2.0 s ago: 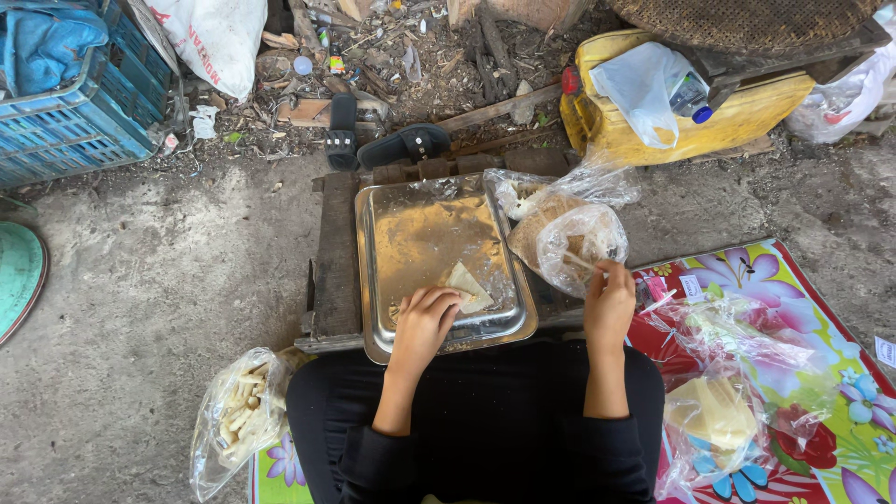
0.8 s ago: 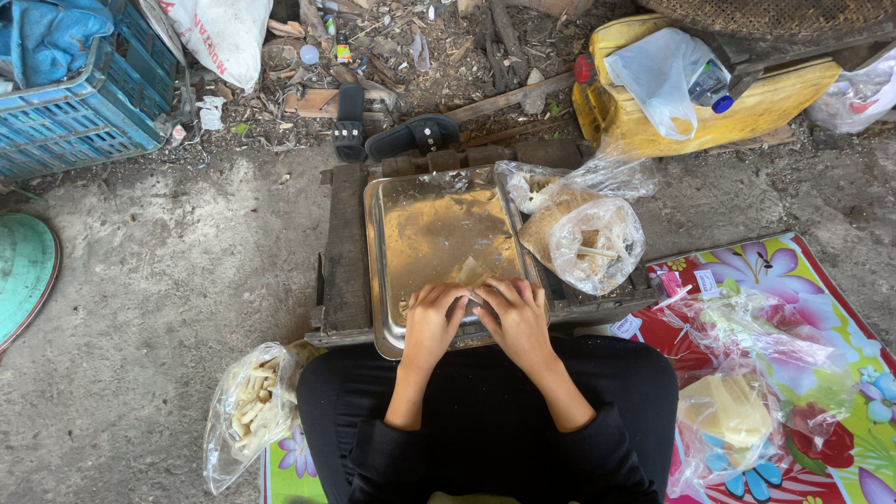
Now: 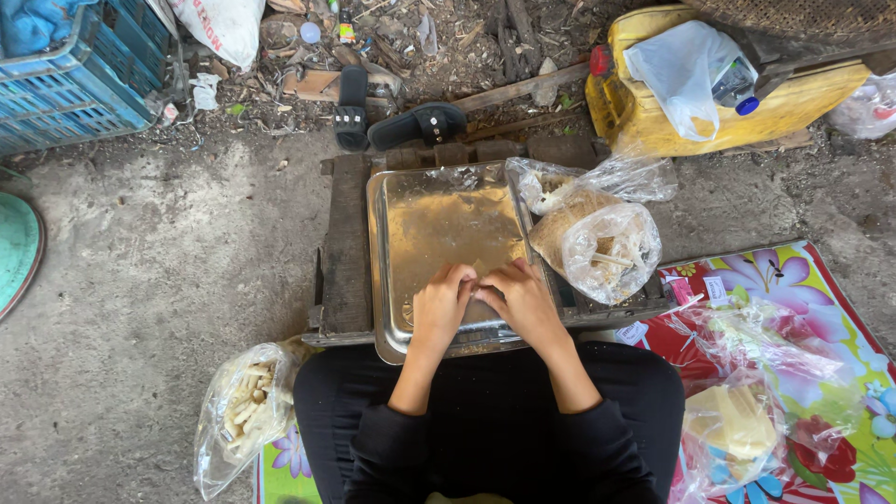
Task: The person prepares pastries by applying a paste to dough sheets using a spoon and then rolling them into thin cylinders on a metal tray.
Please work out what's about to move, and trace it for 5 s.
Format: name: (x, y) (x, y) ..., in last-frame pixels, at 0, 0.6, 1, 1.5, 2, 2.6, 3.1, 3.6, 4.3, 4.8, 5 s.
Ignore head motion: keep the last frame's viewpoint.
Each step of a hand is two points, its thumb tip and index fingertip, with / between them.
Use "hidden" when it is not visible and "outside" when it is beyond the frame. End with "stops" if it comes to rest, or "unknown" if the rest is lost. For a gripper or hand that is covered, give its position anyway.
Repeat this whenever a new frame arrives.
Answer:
dough sheet with filling: (473, 284) (475, 276) (475, 275) (477, 274) (479, 272) (473, 272) (475, 267) (484, 256) hidden hidden hidden
left hand: (473, 280)/(470, 278) (473, 284)/(471, 281) (476, 284)/(473, 277) (475, 284)/(473, 274) (477, 287)/(474, 268) (476, 285)/(470, 269) (474, 286)/(472, 266) (472, 265)/(475, 248) (244, 415)/(225, 400) (276, 399)/(272, 390) (323, 385)/(321, 377)
right hand: (479, 294)/(483, 287) (480, 286)/(484, 279) (481, 286)/(482, 280) (482, 281)/(486, 277) (487, 274)/(485, 269) (481, 274)/(479, 261) (487, 268)/(482, 260) (578, 274)/(581, 247) (706, 299)/(708, 292) (753, 477)/(734, 467) (741, 488)/(733, 470)

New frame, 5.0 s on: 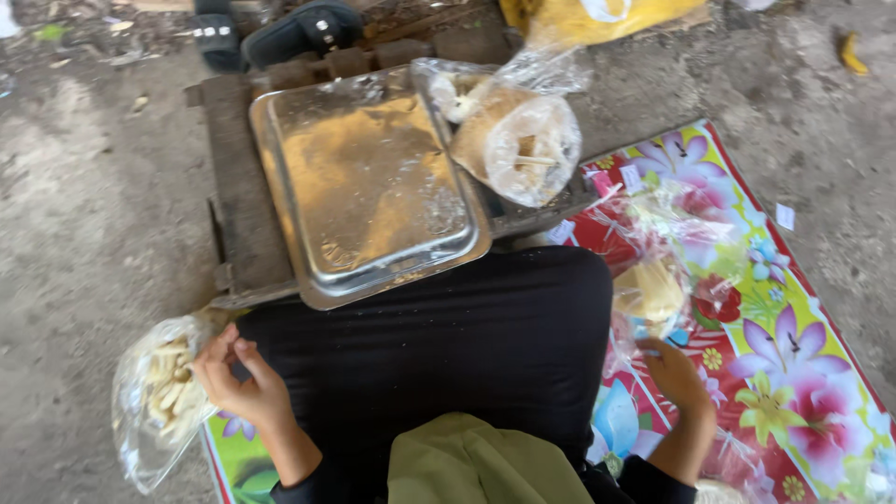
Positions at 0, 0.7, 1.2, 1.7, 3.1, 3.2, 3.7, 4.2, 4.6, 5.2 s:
stack of triangular dough sheets: (654, 291) (666, 285) (596, 240) (349, 205) (273, 208) (272, 207) (277, 207) (276, 206) (268, 207) (266, 203)
triangular dough sheet: hidden hidden hidden hidden hidden (295, 202) (354, 134) (349, 130) (334, 128) (334, 128)
left hand: (235, 338)/(230, 330) (274, 329)/(271, 317) (388, 280)/(408, 265) (336, 189)/(366, 180) (284, 202)/(302, 192) (284, 203)/(302, 191) (291, 204)/(302, 194) (289, 203)/(301, 192) (291, 201)/(311, 190) (304, 203)/(312, 190)
right hand: (647, 353)/(640, 341) (638, 290)/(648, 286) (613, 246)/(621, 223) (405, 200)/(407, 176) (312, 197)/(321, 186) (319, 188)/(326, 180) (381, 133)/(394, 129) (380, 136)/(398, 120) (327, 194)/(332, 182) (348, 185)/(349, 177)

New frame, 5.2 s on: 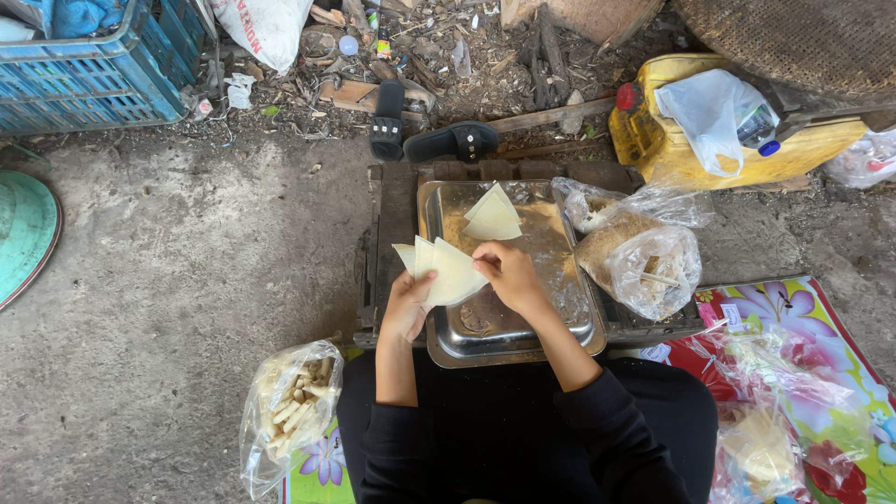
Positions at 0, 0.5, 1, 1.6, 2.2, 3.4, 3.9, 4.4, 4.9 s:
triangular dough sheet: (456, 272) (459, 273) (447, 274) (493, 240) (492, 243) (489, 235) stops
right hand: (475, 264)/(476, 257) (474, 272)/(469, 259) (450, 276)/(434, 262) (515, 239)/(513, 231) (505, 249)/(504, 239) (485, 253)/(489, 249) (480, 309)/(481, 282) (489, 284)/(491, 270) (504, 275)/(515, 275)

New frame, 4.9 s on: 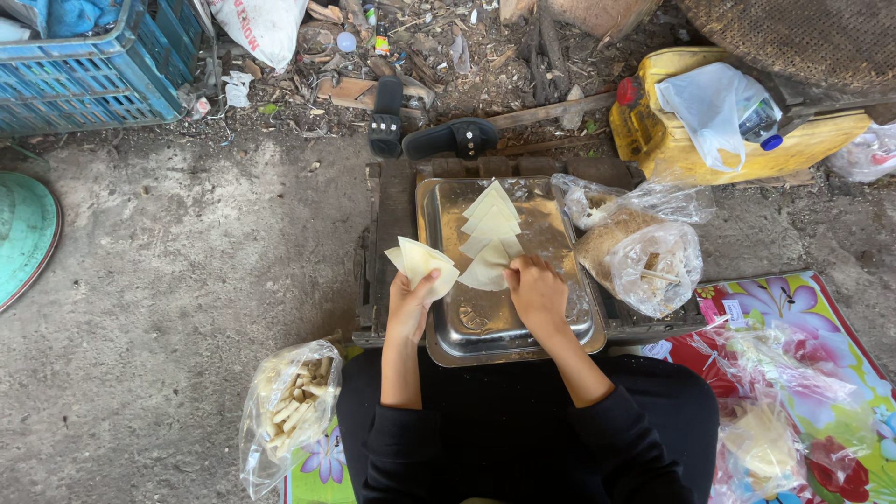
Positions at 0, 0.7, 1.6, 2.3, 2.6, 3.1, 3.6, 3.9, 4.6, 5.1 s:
stack of triangular dough sheets: (424, 266) (426, 265) (431, 270) (439, 273) (446, 276) (437, 273) (435, 274) (436, 274) (459, 282) (464, 287)
triangular dough sheet: (489, 269) (490, 255) (492, 251) (492, 251) hidden hidden hidden hidden hidden hidden
triangular dough sheet: hidden hidden hidden hidden hidden (480, 286) (497, 289) (497, 287) (502, 269) hidden
left hand: (436, 271)/(431, 257) (439, 273)/(435, 256) (429, 270)/(436, 263) (424, 270)/(443, 263) (443, 279)/(456, 270) (440, 278)/(446, 269) (431, 275)/(436, 266) (434, 277)/(438, 266) (477, 304)/(472, 290) (482, 306)/(468, 290)
right hand: (504, 272)/(514, 272) (506, 264)/(519, 253) (511, 282)/(523, 273) (513, 285)/(523, 273) (466, 293)/(479, 284) (494, 292)/(505, 273) (507, 305)/(513, 285) (510, 301)/(519, 279) (508, 311)/(518, 306) (517, 307)/(524, 304)

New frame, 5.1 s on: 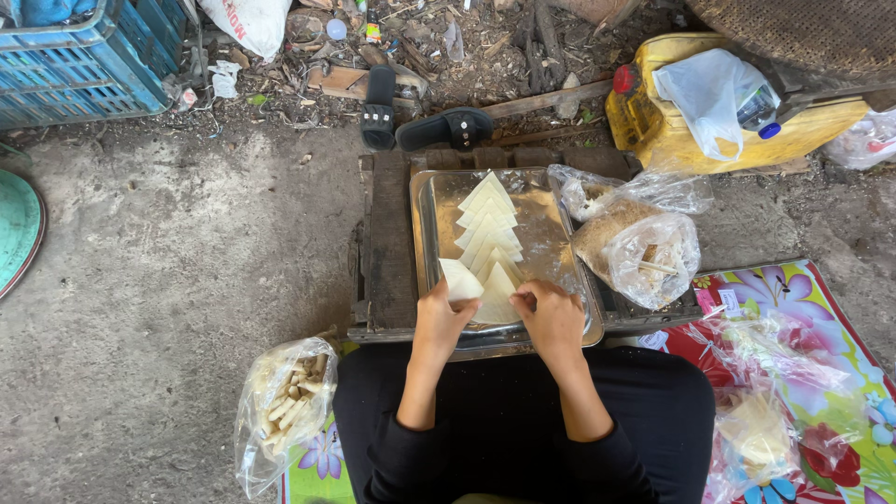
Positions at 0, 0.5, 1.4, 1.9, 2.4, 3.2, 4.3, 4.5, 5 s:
stack of triangular dough sheets: (459, 280) (491, 302) (498, 306) stops
left hand: (478, 299)/(463, 283) (500, 324)/(493, 291) (497, 313)/(479, 292) (497, 318)/(486, 300) (493, 305)/(481, 288) (480, 301)/(474, 284) (472, 252)/(468, 232) (472, 218)/(467, 197) (468, 219)/(467, 196)
right hand: (513, 300)/(520, 297) (506, 320)/(508, 293) (509, 316)/(521, 298) (516, 315)/(523, 300) (594, 211)/(583, 198) (606, 218)/(583, 197) (500, 197)/(501, 185) (485, 184)/(492, 176) (521, 190)/(497, 174)

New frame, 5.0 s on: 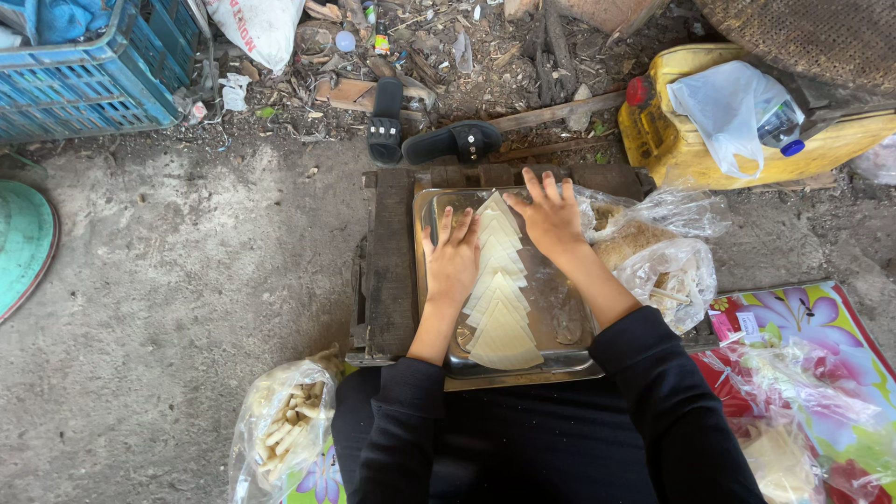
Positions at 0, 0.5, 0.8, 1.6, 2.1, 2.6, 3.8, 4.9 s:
left hand: (476, 243)/(474, 219) (476, 242)/(475, 219) (476, 243)/(476, 219) (477, 243)/(477, 219) (477, 242)/(480, 211) (475, 240)/(471, 213) (480, 268)/(472, 240) (481, 269)/(473, 242)
right hand: (531, 213)/(506, 196) (526, 210)/(496, 187) (527, 204)/(505, 184) (611, 214)/(597, 214) (627, 219)/(612, 215) (635, 221)/(628, 223) (529, 248)/(503, 219) (533, 232)/(498, 202)

